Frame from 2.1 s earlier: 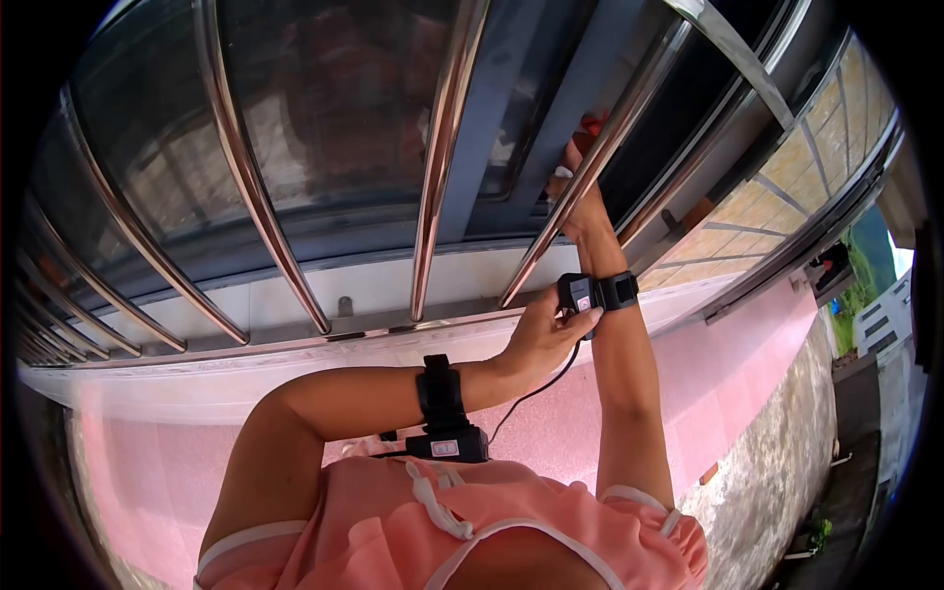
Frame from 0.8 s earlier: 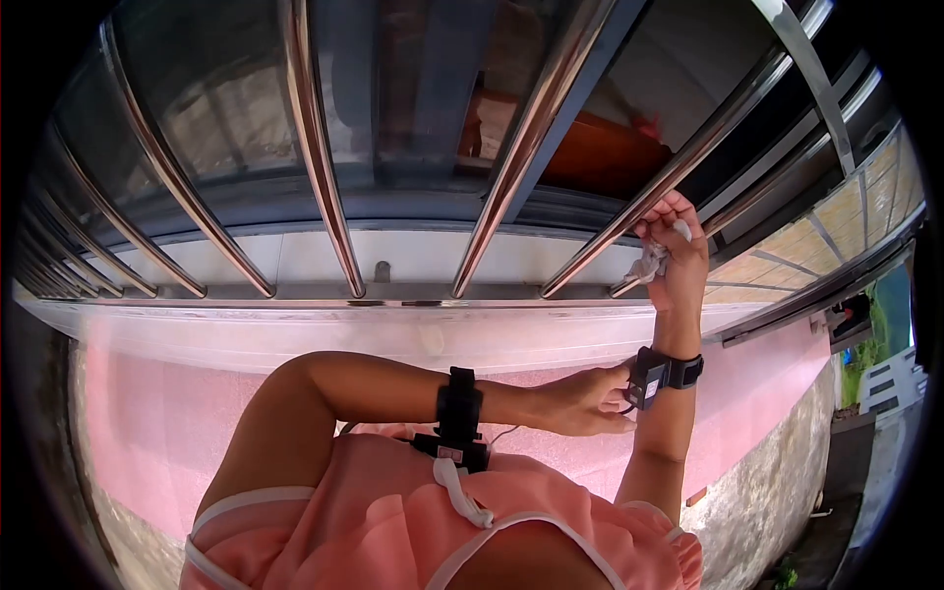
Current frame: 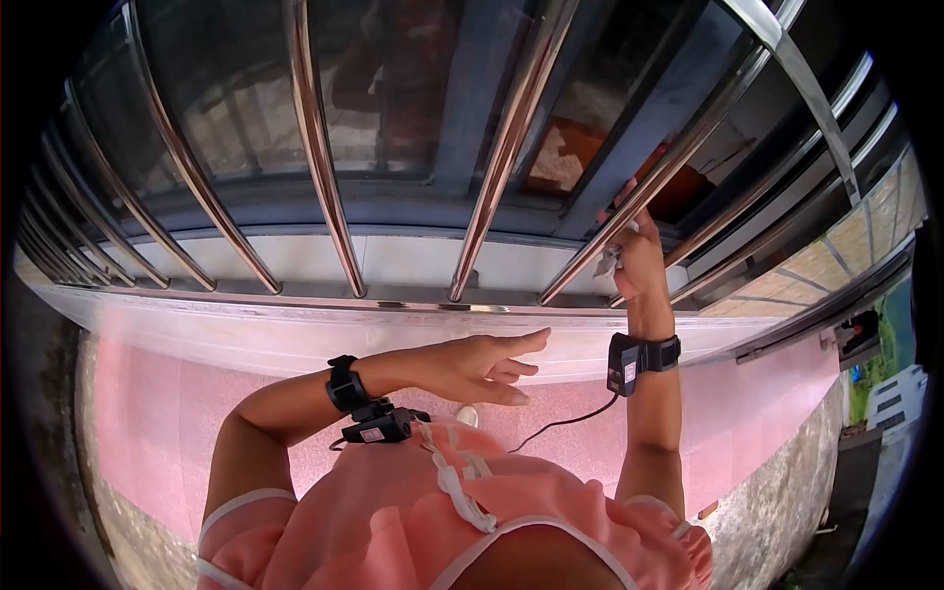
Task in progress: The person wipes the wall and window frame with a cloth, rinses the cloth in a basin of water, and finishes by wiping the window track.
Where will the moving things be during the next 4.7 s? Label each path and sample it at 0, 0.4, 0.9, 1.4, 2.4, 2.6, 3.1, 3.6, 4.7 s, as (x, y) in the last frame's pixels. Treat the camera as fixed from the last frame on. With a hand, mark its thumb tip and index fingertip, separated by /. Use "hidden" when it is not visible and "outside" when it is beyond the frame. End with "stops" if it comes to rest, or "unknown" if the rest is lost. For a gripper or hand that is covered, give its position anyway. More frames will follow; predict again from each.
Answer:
small white cloth: (611, 257) (602, 279) (544, 345) (522, 389) (431, 327) (409, 296) (381, 173) outside (398, 218)
gray-framed sliding window pane: (413, 103) (293, 97) stops
left hand: (517, 400)/(550, 327) (539, 394)/(574, 332) (451, 407)/(492, 370) (390, 390)/(427, 358) (114, 296)/(115, 274) (155, 286)/(155, 265) (137, 284)/(141, 265) (96, 312)/(100, 297) (145, 318)/(149, 305)
right hand: (608, 231)/(619, 177) (595, 256)/(585, 202) (548, 326)/(525, 271) (521, 367)/(503, 323) (442, 351)/(441, 295) (407, 309)/(412, 268) (397, 179)/(387, 148) (445, 44)/outside (391, 246)/(386, 209)

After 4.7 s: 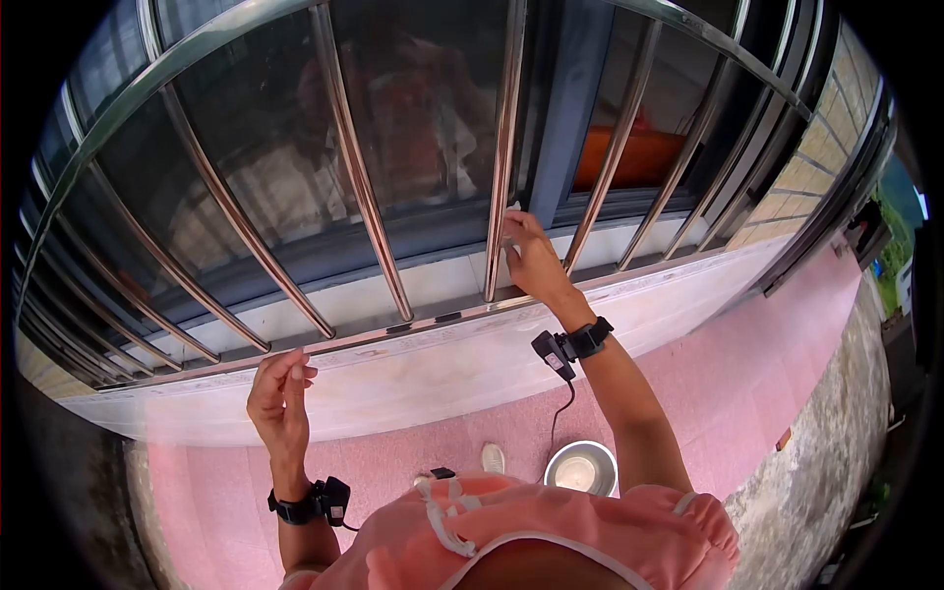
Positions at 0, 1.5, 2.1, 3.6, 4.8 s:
small white cloth: (512, 229) hidden (583, 203) (552, 244) (523, 228)
gray-framed sliding window pane: (361, 118) (378, 136) (364, 128) (209, 208) (209, 208)
left hand: (298, 367)/(302, 353) (626, 290)/(622, 282) (625, 278)/(613, 271) (600, 388)/(592, 310) (577, 345)/(574, 306)
right hand: (511, 251)/(501, 224) (571, 187)/(582, 158) (576, 193)/(566, 160) (554, 229)/(542, 183) (519, 211)/(488, 163)

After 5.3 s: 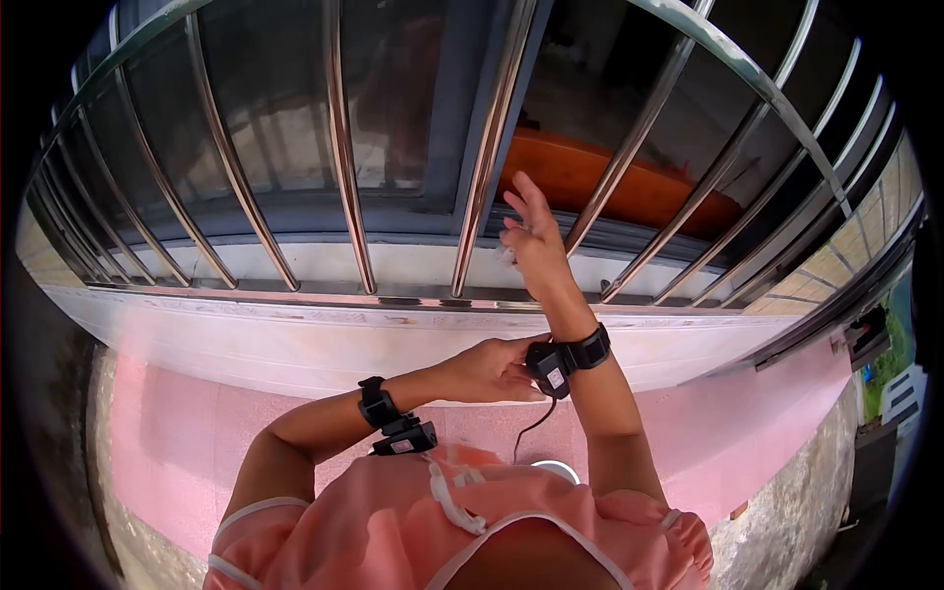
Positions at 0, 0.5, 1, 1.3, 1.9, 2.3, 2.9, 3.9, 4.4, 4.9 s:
small white cloth: (509, 251) (484, 214) (455, 218) (514, 230) (417, 203) (413, 202) (368, 210) (502, 301) (599, 218) (539, 182)
gray-framed sliding window pane: (310, 103) (331, 94) (272, 113) (264, 117) (254, 110) (250, 113) (205, 135) (246, 152) stops
left hand: (539, 399)/(556, 337) (519, 345)/(522, 299) (527, 349)/(510, 277) (522, 392)/(532, 325) (408, 352)/(429, 306) (396, 346)/(417, 293) (391, 349)/(410, 291) (396, 399)/(429, 365) (474, 373)/(503, 338) (480, 363)/(507, 338)
right hand: (508, 240)/(518, 178) (481, 194)/(497, 151) (440, 187)/(451, 146) (508, 207)/(507, 176) (423, 183)/(469, 139) (411, 179)/(420, 136) (362, 176)/(352, 154) (510, 300)/(504, 261) (602, 214)/(607, 197) (531, 175)/(528, 159)

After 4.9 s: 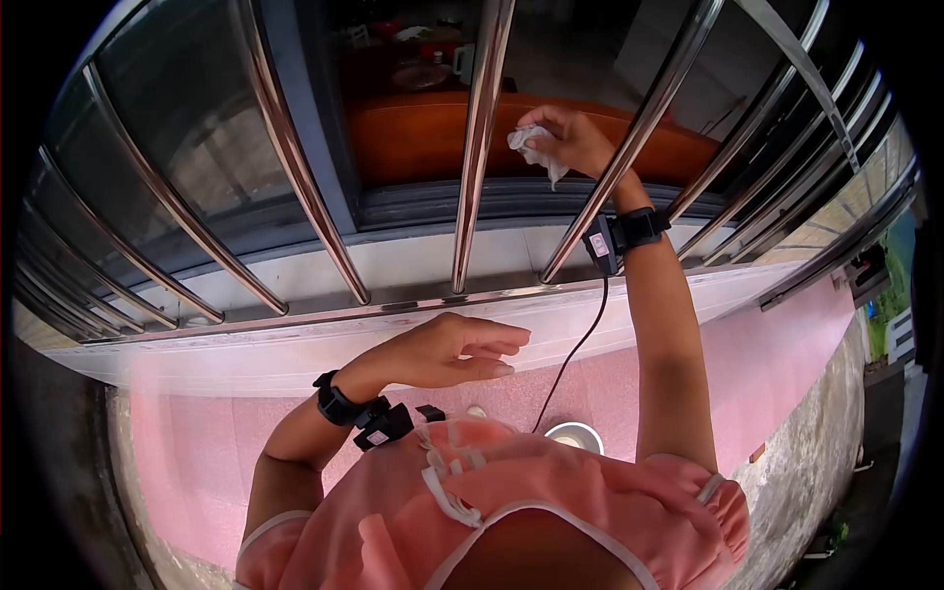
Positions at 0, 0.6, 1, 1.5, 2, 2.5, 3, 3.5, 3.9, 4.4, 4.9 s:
small white cloth: (537, 150) (410, 191) (380, 196) (384, 205) (435, 187) (389, 174) (480, 186) (392, 208) (381, 199) (392, 210) (385, 223)
left hand: (500, 372)/(525, 338) (371, 392)/(374, 352) (351, 412)/(342, 380) (376, 412)/(365, 381) (347, 409)/(340, 381) (318, 431)/(310, 408) (338, 414)/(331, 390) (336, 408)/(330, 387) (339, 402)/(334, 381) (356, 395)/(352, 375) (361, 390)/(357, 371)
right hand: (527, 143)/(522, 125) (398, 197)/(391, 186) (372, 194)/(356, 183) (377, 188)/(367, 191) (432, 174)/(441, 184) (387, 163)/(382, 171) (469, 171)/(470, 180) (401, 205)/(385, 205) (391, 186)/(376, 182) (388, 195)/(382, 199) (394, 212)/(373, 213)

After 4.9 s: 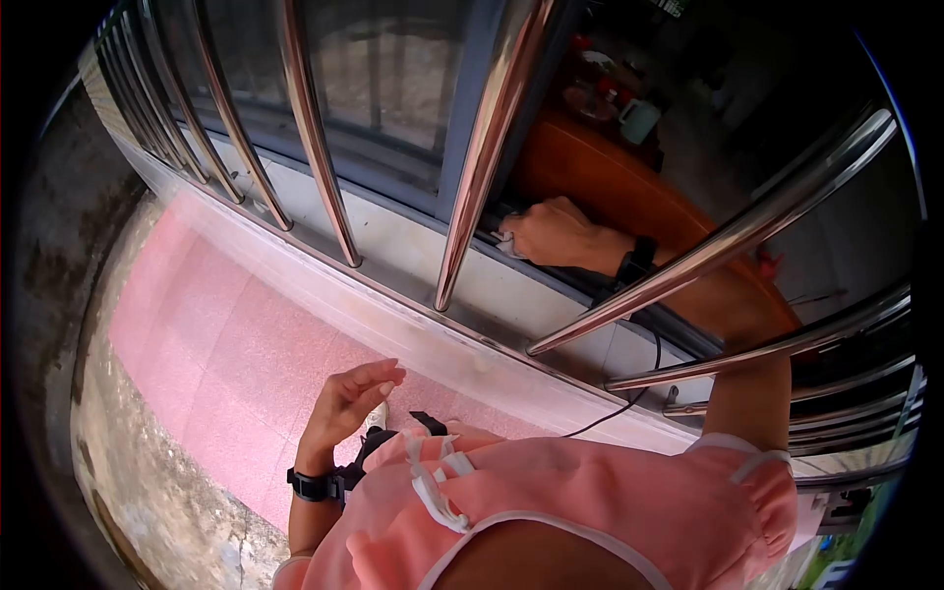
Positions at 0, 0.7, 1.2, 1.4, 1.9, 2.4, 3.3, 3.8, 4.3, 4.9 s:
small white cloth: (507, 242) (520, 241) (527, 215) (532, 218) (507, 212) (533, 229) (522, 217) (626, 273) (540, 223) (523, 221)
right hand: (524, 238)/(502, 224) (534, 232)/(527, 227) (526, 221)/(543, 204) (542, 219)/(542, 208) (522, 213)/(507, 202) (540, 229)/(517, 219) (531, 233)/(503, 221) (621, 261)/(613, 268) (552, 210)/(543, 209) (523, 211)/(512, 205)

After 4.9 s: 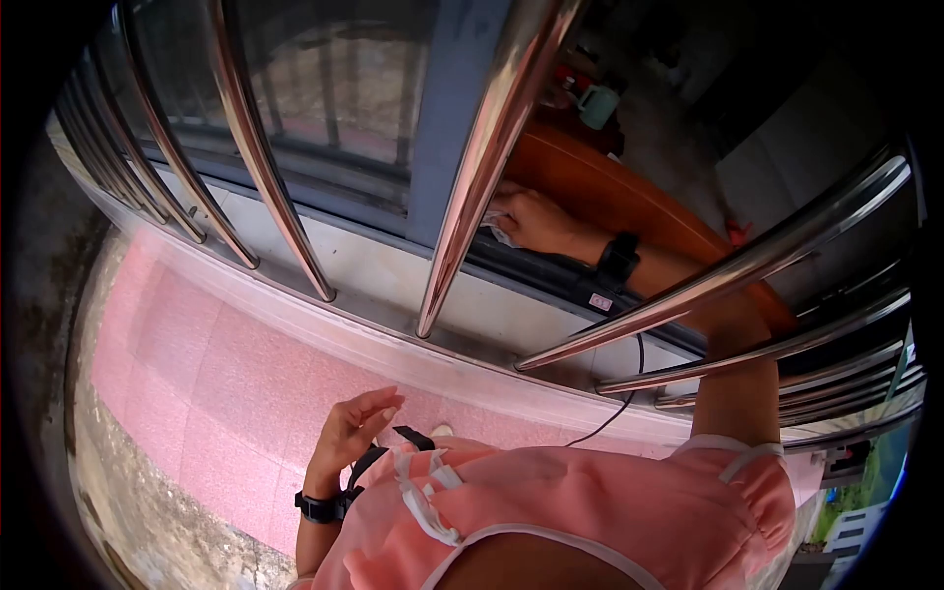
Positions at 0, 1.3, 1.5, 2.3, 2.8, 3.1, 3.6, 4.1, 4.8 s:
small white cloth: (499, 230) (686, 315) (680, 305) (554, 263) (657, 321) (680, 313) (659, 299) (668, 315) (662, 319)
left hand: (391, 413)/(395, 392) (366, 423)/(370, 404) (365, 422)/(369, 403) (390, 426)/(395, 405) (381, 431)/(384, 412) (376, 433)/(380, 414) (382, 427)/(386, 408) (377, 420)/(382, 401) (378, 414)/(384, 397)
right hand: (498, 220)/(486, 214) (659, 283)/(647, 276) (652, 273)/(643, 269) (575, 274)/(551, 262) (649, 293)/(646, 290) (649, 283)/(651, 281) (632, 289)/(627, 283) (647, 280)/(643, 276) (646, 295)/(639, 293)

